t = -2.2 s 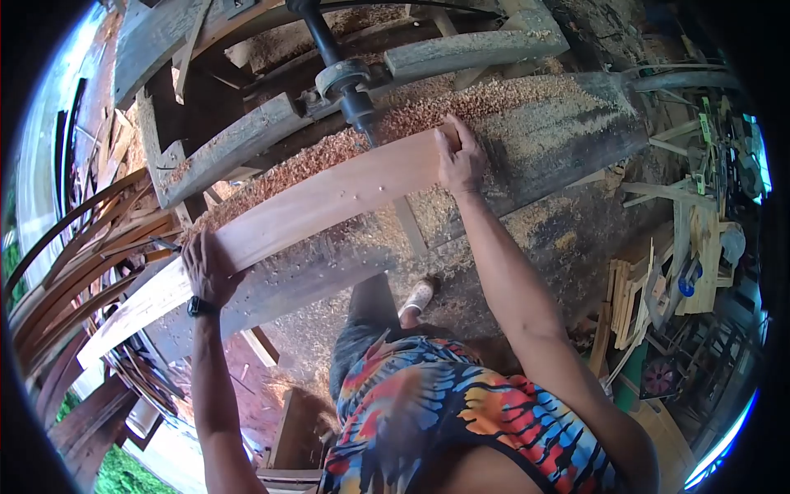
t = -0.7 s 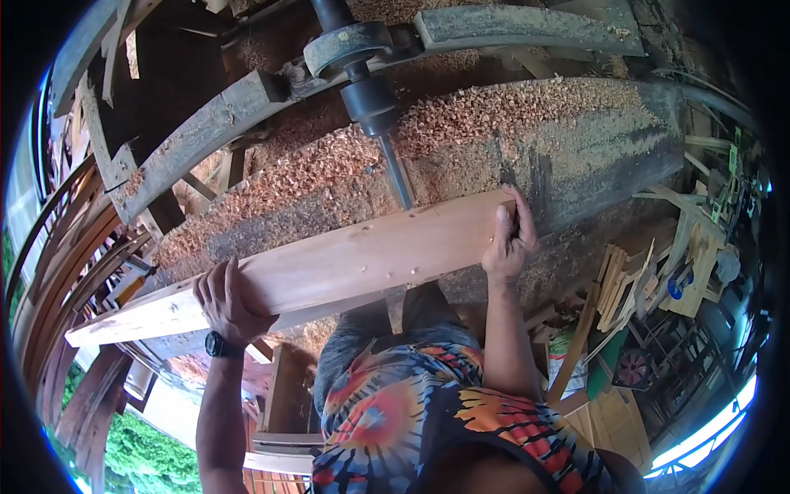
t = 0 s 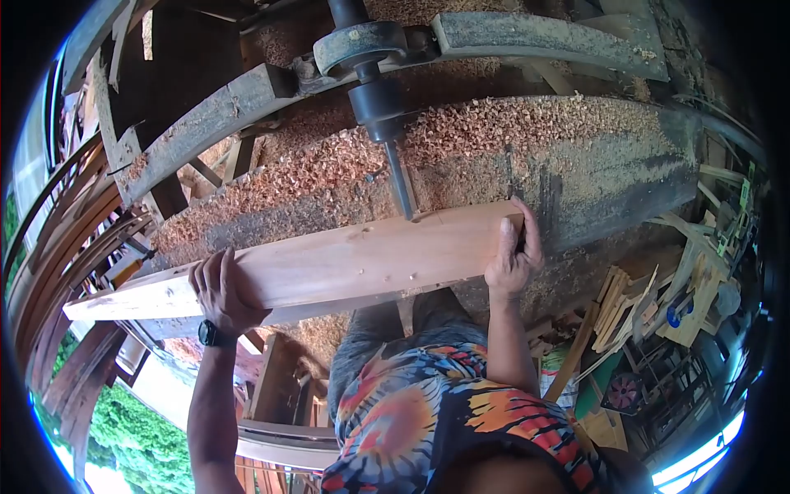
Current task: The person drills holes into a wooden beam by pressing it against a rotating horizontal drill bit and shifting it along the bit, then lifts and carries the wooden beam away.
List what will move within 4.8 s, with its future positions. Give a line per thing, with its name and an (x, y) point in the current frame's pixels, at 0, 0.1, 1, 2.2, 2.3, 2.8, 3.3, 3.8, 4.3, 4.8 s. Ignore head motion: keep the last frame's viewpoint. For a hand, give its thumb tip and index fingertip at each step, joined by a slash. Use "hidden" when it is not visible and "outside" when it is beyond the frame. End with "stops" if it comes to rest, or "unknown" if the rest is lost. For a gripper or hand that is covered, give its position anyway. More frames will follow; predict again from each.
long pale wooden beam: (311, 268) (313, 268) (312, 260) (305, 233) (302, 231) (301, 248) (315, 278) (318, 270) (317, 265) (311, 256)
left hand: (261, 295)/(231, 247) (261, 293)/(231, 246) (260, 290)/(229, 241) (253, 280)/(217, 228) (251, 280)/(216, 225) (255, 279)/(217, 235) (267, 303)/(239, 258) (267, 299)/(239, 252) (264, 293)/(236, 249) (262, 288)/(231, 241)
right hand: (507, 218)/(516, 199) (507, 217)/(516, 199) (503, 206)/(515, 186) (495, 167)/(511, 145) (495, 160)/(510, 138) (500, 170)/(518, 149) (506, 227)/(521, 208) (509, 214)/(525, 195) (510, 209)/(523, 191) (512, 197)/(523, 176)

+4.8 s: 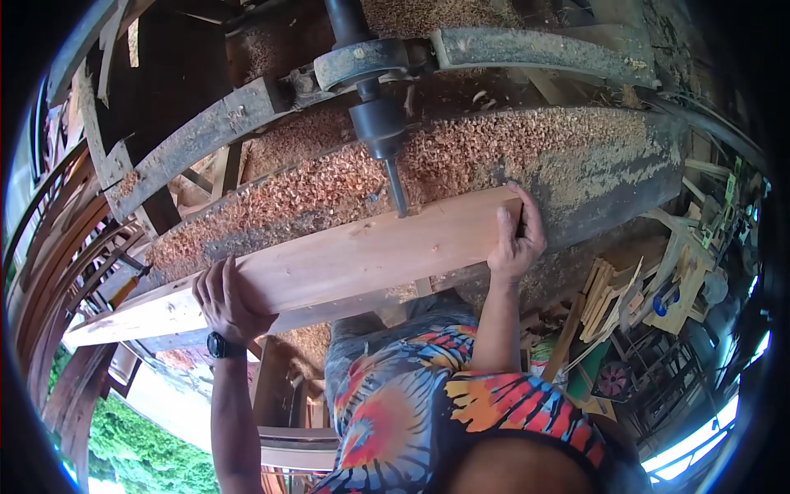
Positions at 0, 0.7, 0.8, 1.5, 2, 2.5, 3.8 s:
long pale wooden beam: (314, 269) (301, 249) (297, 249) (323, 289) (317, 282) (316, 279) (319, 251)
left hand: (262, 300)/(232, 256) (256, 289)/(221, 241) (255, 287)/(220, 240) (275, 311)/(244, 271) (271, 307)/(241, 266) (271, 306)/(242, 263) (263, 292)/(230, 249)
right hand: (505, 207)/(515, 186) (503, 178)/(518, 154) (502, 173)/(517, 150) (501, 233)/(517, 214) (504, 223)/(521, 202) (508, 220)/(523, 198) (497, 192)/(520, 168)

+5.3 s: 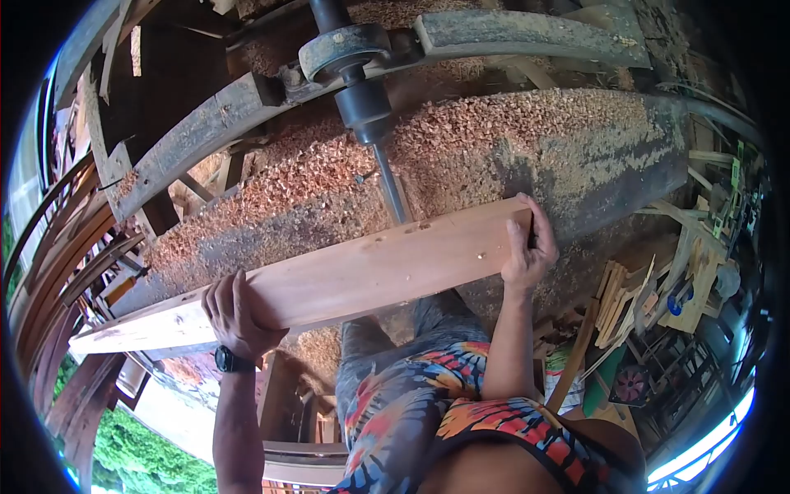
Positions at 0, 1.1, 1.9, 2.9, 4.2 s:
long pale wooden beam: (323, 284) (325, 276) (321, 268) (308, 246) (328, 293)
left hand: (271, 313)/(242, 270) (270, 312)/(241, 266) (264, 304)/(236, 261) (259, 294)/(226, 247) (288, 316)/(252, 279)
right hand: (511, 218)/(526, 197) (512, 210)/(528, 188) (511, 199)/(526, 178) (510, 163)/(526, 138) (511, 221)/(530, 198)

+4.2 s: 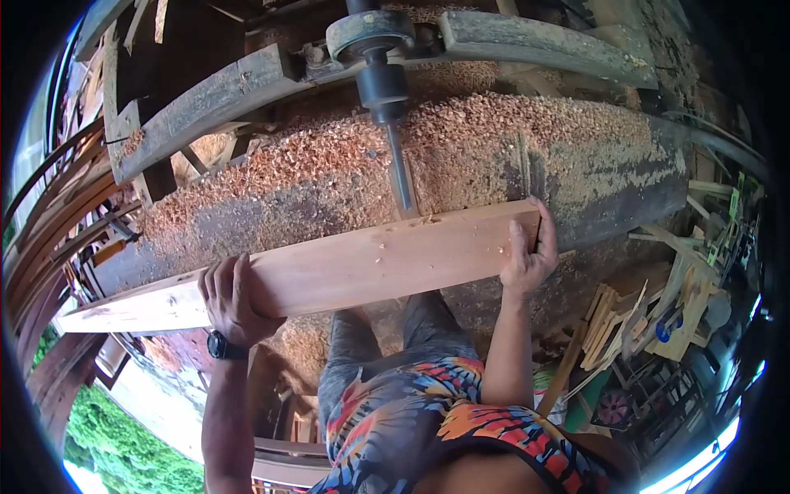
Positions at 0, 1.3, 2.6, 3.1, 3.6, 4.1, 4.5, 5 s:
long pale wooden beam: (323, 274) (323, 258) (311, 229) (304, 218) (322, 258) (328, 270) stops
left hand: (278, 299)/(246, 253) (272, 292)/(243, 240) (260, 271)/(233, 218) (258, 265)/(227, 205) (270, 291)/(241, 238) (283, 296)/(251, 250) (281, 292)/(249, 244) (279, 290)/(250, 240)
right hand: (515, 220)/(535, 200) (523, 205)/(539, 183) (523, 168)/(537, 147) (522, 146)/(535, 125) (522, 193)/(539, 174) (526, 219)/(542, 198) (530, 215)/(543, 192) unknown

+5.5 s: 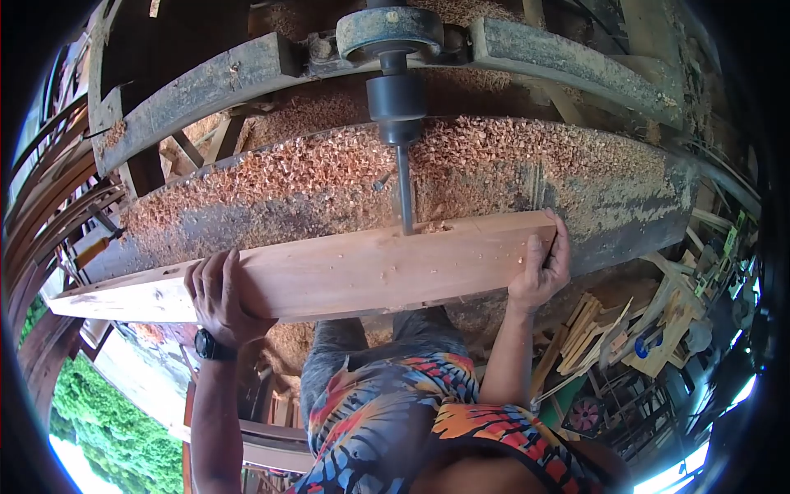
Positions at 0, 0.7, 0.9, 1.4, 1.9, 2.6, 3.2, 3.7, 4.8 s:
long pale wooden beam: (321, 277) (319, 267) (317, 263) (316, 251) (311, 233) (324, 288) (322, 271) (321, 248) (316, 257)
left hand: (261, 298)/(235, 248) (260, 294)/(231, 241) (259, 293)/(231, 238) (249, 280)/(225, 227) (255, 273)/(220, 211) (271, 303)/(241, 256) (261, 298)/(235, 245) (256, 280)/(227, 221) (260, 283)/(233, 229)
right hand: (533, 236)/(555, 214) (537, 223)/(558, 201) (538, 219)/(558, 197) (539, 203)/(559, 182) (544, 179)/(563, 154) (538, 244)/(551, 224) (542, 228)/(556, 205) (550, 191)/(564, 168) (557, 202)/(563, 180)

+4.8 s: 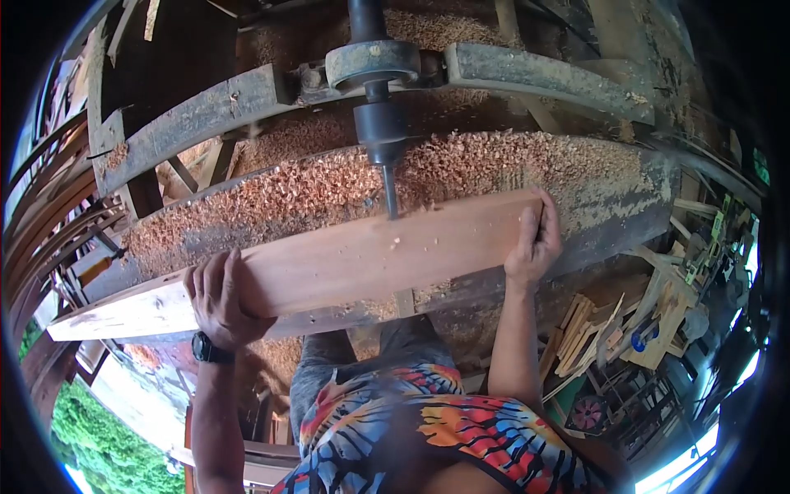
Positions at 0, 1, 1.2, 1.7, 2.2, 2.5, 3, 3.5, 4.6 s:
long pale wooden beam: (314, 269) (286, 256) (286, 273) (288, 250) (278, 269) (283, 249) (274, 250) (274, 268) (156, 290)
left hand: (261, 298)/(236, 246) (114, 299)/(110, 285) (113, 299)/(107, 286) (102, 294)/(97, 281) (106, 294)/(102, 283) (99, 289)/(94, 278) (98, 287)/(94, 276) (99, 291)/(93, 281) (112, 279)/(104, 297)
right hand: (532, 206)/(537, 185) (512, 183)/(527, 164) (510, 208)/(526, 189) (504, 194)/(517, 177) (501, 214)/(516, 198) (496, 198)/(511, 183) (491, 197)/(506, 182) (488, 224)/(505, 208) (493, 185)/(506, 184)

